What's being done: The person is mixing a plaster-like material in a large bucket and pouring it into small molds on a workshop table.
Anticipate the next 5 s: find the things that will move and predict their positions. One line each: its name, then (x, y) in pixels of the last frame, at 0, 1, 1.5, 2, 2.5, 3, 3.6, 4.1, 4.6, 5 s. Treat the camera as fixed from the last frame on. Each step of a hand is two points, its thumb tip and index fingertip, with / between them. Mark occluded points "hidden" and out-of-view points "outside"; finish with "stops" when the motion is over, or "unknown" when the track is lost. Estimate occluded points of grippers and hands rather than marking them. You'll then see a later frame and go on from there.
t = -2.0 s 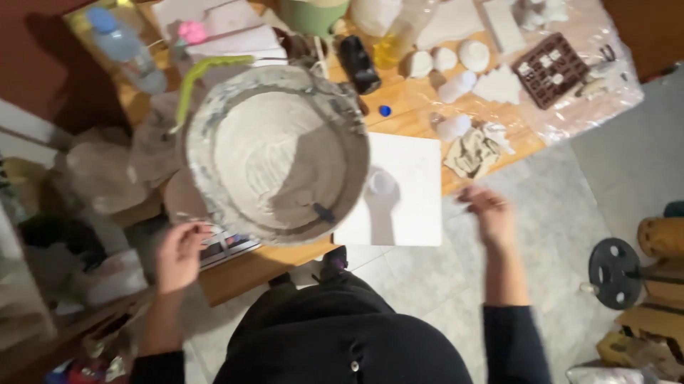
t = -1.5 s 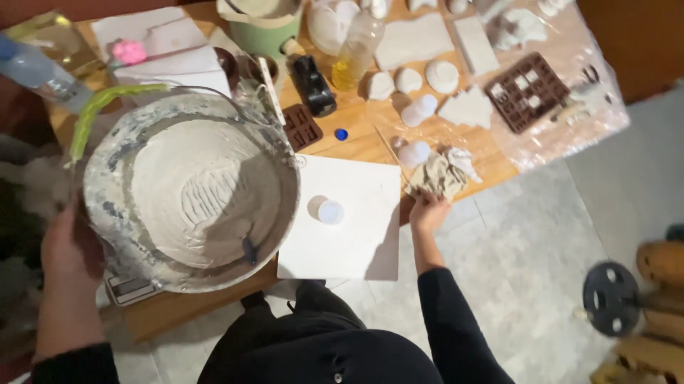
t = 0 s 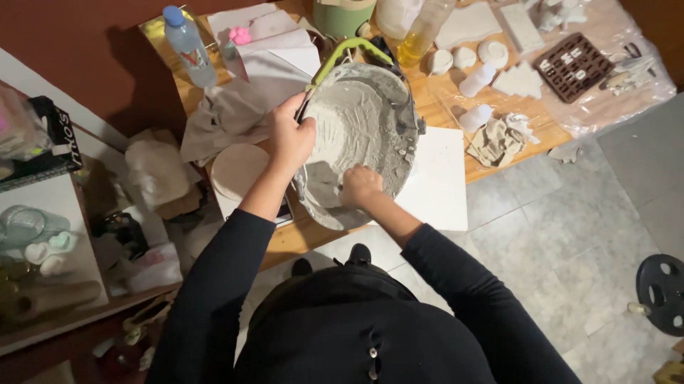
blue-handled spoon: (340, 189) (370, 153) (368, 174) (371, 172) (364, 132) (350, 161) (324, 182) (322, 188) (326, 184) (329, 136)
left hand: (307, 116)/(313, 90) (320, 111)/(328, 88) (322, 114)/(331, 91) (321, 117)/(330, 92) (321, 119)/(328, 91) (299, 120)/(302, 96) (301, 125)/(310, 97) (300, 124)/(310, 98) (304, 126)/(311, 102) (307, 126)/(318, 99)
right hand: (346, 193)/(352, 182) (397, 170)/(376, 159) (389, 183)/(370, 170) (391, 180)/(375, 163) (381, 147)/(359, 128) (358, 166)/(348, 162) (331, 200)/(321, 180) (330, 202)/(318, 178) (330, 200)/(325, 186) (329, 152)/(330, 144)

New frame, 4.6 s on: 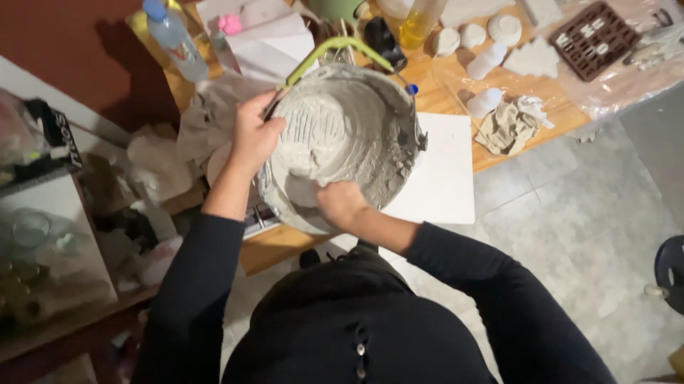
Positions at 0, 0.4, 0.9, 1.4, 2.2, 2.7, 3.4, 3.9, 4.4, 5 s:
plaster bucket with green handle: (338, 147) (342, 151) (343, 157) (341, 159) (341, 163) (340, 162) (346, 161) (349, 157) (331, 145) (336, 136)
blue-handled spoon: (315, 181) (317, 131) (315, 139) (317, 145) (337, 165) (340, 145) (368, 173) (335, 187) (371, 180) (441, 182)
left hand: (284, 124)/(290, 98) (287, 123)/(296, 95) (294, 127)/(306, 108) (296, 127)/(309, 107) (301, 129)/(310, 111) (303, 133)/(313, 113) (308, 138)/(313, 109) (303, 140)/(309, 113) (271, 132)/(270, 101) (275, 130)/(276, 90)
right hand: (322, 197)/(317, 183) (319, 148)/(320, 139) (324, 156)/(318, 144) (332, 160)/(322, 142) (351, 170)/(333, 151) (353, 163)/(340, 150) (366, 174)/(367, 172) (342, 189)/(338, 187) (390, 194)/(384, 190) (452, 195)/(451, 190)

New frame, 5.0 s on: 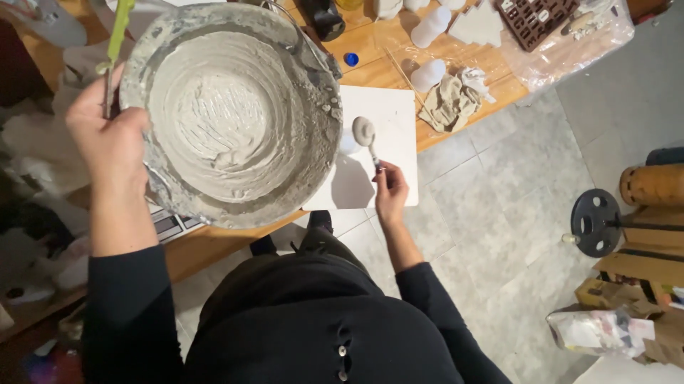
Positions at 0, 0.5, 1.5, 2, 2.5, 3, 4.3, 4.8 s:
plaster bucket with green handle: (231, 115) (232, 116) (244, 121) (257, 121) (244, 121) (231, 155) (223, 154) (224, 134)
blue-handled spoon: (372, 153) (372, 157) (370, 158) (386, 153) (256, 156) (286, 127) stops
small round translucent mold: (348, 142) (348, 142) (348, 142) (348, 142) (348, 142) (352, 129) (362, 120) (372, 119)
left hand: (142, 113)/(132, 57) (147, 114)/(134, 57) (148, 115)/(138, 62) (148, 119)/(135, 71) (140, 123)/(124, 81) (167, 118)/(155, 75) (175, 116)/(159, 77) (146, 117)/(128, 70)
right hand: (380, 169)/(379, 164) (375, 172)/(377, 165) (378, 176)/(377, 168) (395, 174)/(394, 165) (278, 162)/(270, 147) (344, 143)/(353, 115) (378, 120)/(373, 118) (389, 118)/(382, 118)

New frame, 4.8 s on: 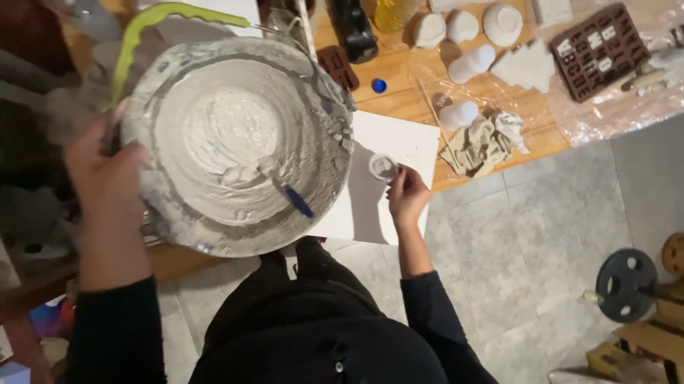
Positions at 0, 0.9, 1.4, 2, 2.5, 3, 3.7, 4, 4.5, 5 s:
plaster bucket with green handle: (237, 147) (182, 101) stops
small round translucent mold: (384, 167) (376, 191) (245, 263) (103, 320) (94, 316) (125, 306) (114, 324) (98, 369) (127, 335) (134, 335)
left hand: (141, 152)/(131, 103) (73, 120)/outside (247, 219)/(260, 202) (170, 257)/(209, 215) (166, 247)/(202, 227) (171, 236)/(210, 207) (170, 256)/(212, 200) (155, 285)/(204, 207) (164, 287)/(184, 220) (169, 292)/(188, 215)
right hand: (402, 169)/(395, 168) (417, 173)/(406, 170) (337, 199)/(323, 193) (263, 212)/(249, 202) (202, 291)/(197, 192) (203, 319)/(187, 212) (162, 308)/(184, 221) (177, 350)/(188, 227) (188, 318)/(220, 204) (174, 324)/(224, 219)

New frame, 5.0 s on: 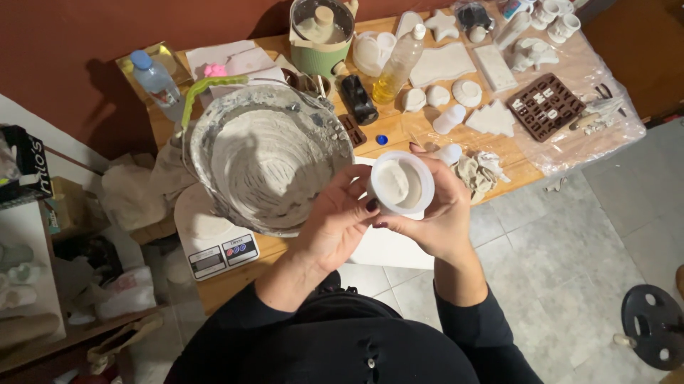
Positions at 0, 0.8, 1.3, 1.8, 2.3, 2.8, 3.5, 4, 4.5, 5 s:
plaster bucket with green handle: (273, 159) (273, 159) (273, 159) (273, 159) (273, 159) (278, 173) (289, 188) (297, 193) (295, 195) (313, 196)
blue-handled spoon: (321, 197) (321, 197) (321, 197) (321, 197) (321, 197) (312, 209) (306, 226) (307, 211) (296, 229) (290, 222)
small round translucent mold: (401, 185) (350, 200) (353, 201) (389, 224) (399, 221) (380, 202) stops
left hand: (372, 207)/(374, 171) (376, 204)/(359, 178) (381, 212)/(368, 182) (410, 248)/(387, 192) (308, 305)/(317, 292) (224, 188)/(208, 159) (245, 208)/(234, 175) (248, 209)/(243, 176) (253, 215)/(250, 179) (266, 214)/(265, 183)
right hand: (380, 221)/(404, 163) (444, 213)/(435, 170) (442, 206)/(404, 170) (379, 257)/(400, 201) (390, 228)/(410, 205) (327, 216)/(333, 207) (320, 241)/(337, 227) (324, 226)/(322, 211) (314, 243)/(311, 233) (305, 236)/(296, 227)

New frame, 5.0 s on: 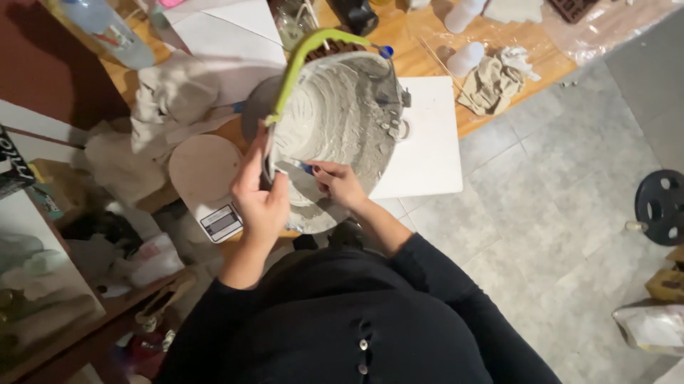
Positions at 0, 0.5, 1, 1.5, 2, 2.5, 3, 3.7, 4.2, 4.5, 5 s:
plaster bucket with green handle: (331, 139) (324, 105) (312, 104) (313, 106) (315, 109) (330, 116) (354, 132) (315, 127) (316, 120) stops
blue-handled spoon: (301, 166) (421, 144) (439, 126) (431, 133) (437, 132) (464, 140) (354, 144) (329, 94) (320, 91) (314, 131) (319, 91)
left hand: (276, 167)/(268, 130) (243, 142)/(226, 97) (246, 134)/(228, 90) (250, 135)/(229, 91) (253, 138)/(235, 90) (273, 144)/(256, 101) (302, 151)/(291, 103) (250, 134)/(243, 88) (247, 125)/(245, 78) (247, 126)/(244, 81) (253, 126)/(251, 81)
right hand: (316, 174)/(305, 165) (442, 166)/(434, 152) (459, 130)/(452, 125) (446, 142)/(440, 134) (452, 144)/(445, 134) (487, 166)/(478, 153) (373, 168)/(362, 151) (339, 113)/(334, 92) (335, 121)/(317, 97) (331, 135)/(311, 115) (333, 120)/(317, 98)

